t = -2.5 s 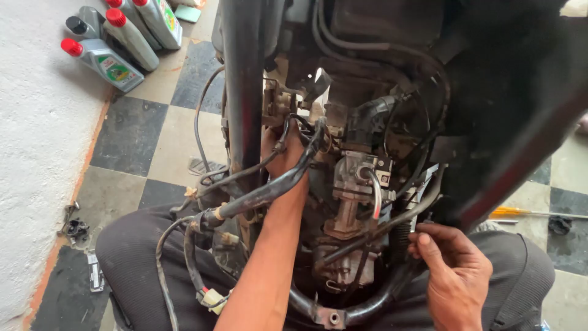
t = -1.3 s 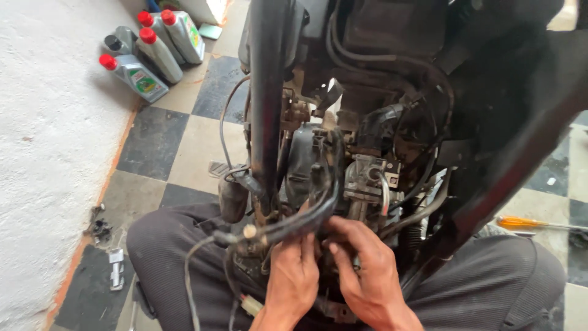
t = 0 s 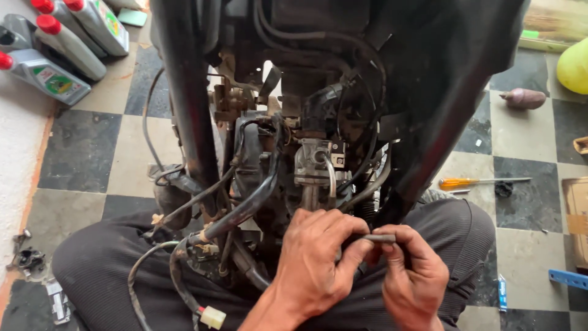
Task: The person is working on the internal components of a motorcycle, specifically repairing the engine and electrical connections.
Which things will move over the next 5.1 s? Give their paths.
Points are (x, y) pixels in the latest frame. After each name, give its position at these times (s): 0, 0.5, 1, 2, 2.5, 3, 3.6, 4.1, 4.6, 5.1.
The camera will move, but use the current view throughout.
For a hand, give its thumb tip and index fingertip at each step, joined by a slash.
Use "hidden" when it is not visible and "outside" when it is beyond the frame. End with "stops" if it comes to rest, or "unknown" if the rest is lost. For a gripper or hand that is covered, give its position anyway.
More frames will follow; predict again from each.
short black rubber hose: (372, 238) (366, 238) (361, 226) (360, 225) (362, 222) (356, 226) (363, 229) (357, 230) (356, 238) (359, 240)
left hand: (368, 244)/(362, 237) (353, 246)/(356, 242) (351, 230)/(351, 218) (348, 233)/(347, 220) (348, 237)/(353, 223) (349, 235)/(349, 217) (349, 237)/(349, 223) (351, 240)/(353, 225) (353, 247)/(364, 227) (346, 253)/(364, 234)
right hand: (382, 237)/(375, 234) (373, 238)/(370, 247) (374, 237)/(380, 213) (383, 217)/(382, 182) (365, 223)/(373, 233) (356, 229)/(362, 215) (381, 219)/(372, 218) (363, 230)/(364, 220) (368, 253)/(377, 224) (368, 229)/(369, 230)

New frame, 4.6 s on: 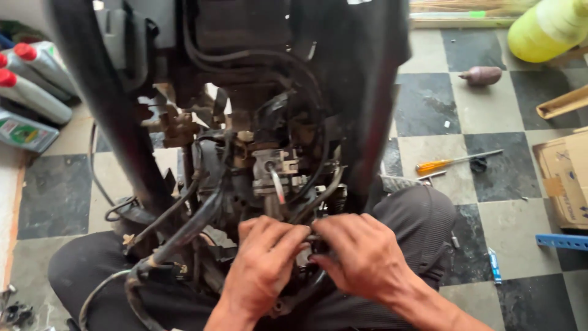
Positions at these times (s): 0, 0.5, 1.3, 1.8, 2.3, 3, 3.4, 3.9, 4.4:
short black rubber hose: (311, 237) (315, 241) (323, 211) (299, 192) (287, 190) (288, 185) (294, 189) (293, 193) (295, 198)
metal pliers: hidden hidden hidden hidden (476, 263) (345, 222) (343, 220) (340, 221) (346, 223)
left hand: (303, 247)/(308, 226) (298, 254)/(310, 233) (294, 236)/(308, 211) (288, 197)/(291, 183) (284, 196)/(282, 181) (283, 193)/(279, 179) (289, 200)/(286, 184) (292, 206)/(291, 191) (293, 218)/(297, 202)
right hand: (318, 250)/(322, 221) (318, 227)/(322, 227) (330, 240)/(330, 229) unknown

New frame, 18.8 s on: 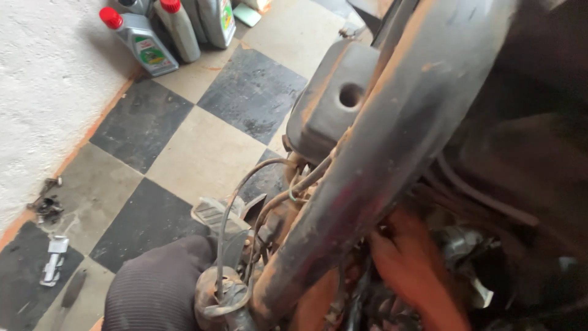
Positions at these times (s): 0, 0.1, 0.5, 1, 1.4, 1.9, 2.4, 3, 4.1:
right hand: (368, 222)/(365, 209) (371, 226)/(372, 220) (367, 217)/(359, 207) (366, 221)/(351, 214) (359, 228)/(352, 215) (352, 234)/(352, 220) (347, 240)/(345, 224) (355, 241)/(357, 220) outside

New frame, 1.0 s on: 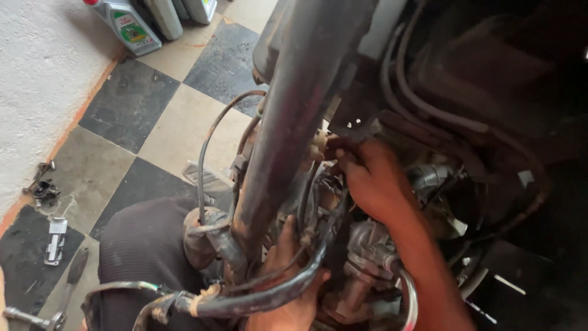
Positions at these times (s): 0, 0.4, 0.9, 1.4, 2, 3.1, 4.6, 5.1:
thin black cable with connector: (266, 278) (266, 278) (266, 278) hidden hidden (236, 319) outside (331, 309)
left hand: (322, 274)/(287, 219) (305, 257)/(295, 211) (319, 249)/(305, 234) (323, 256)/(302, 212) (324, 255)/(297, 231) (227, 318)/(206, 302) (154, 320)/(146, 308) outside
right hand: (341, 151)/(329, 149) (333, 154)/(328, 148) (327, 160)/(328, 151) (322, 163)/(321, 152) (330, 164)/(332, 150) outside (267, 303)/(274, 252) outside/(349, 313)

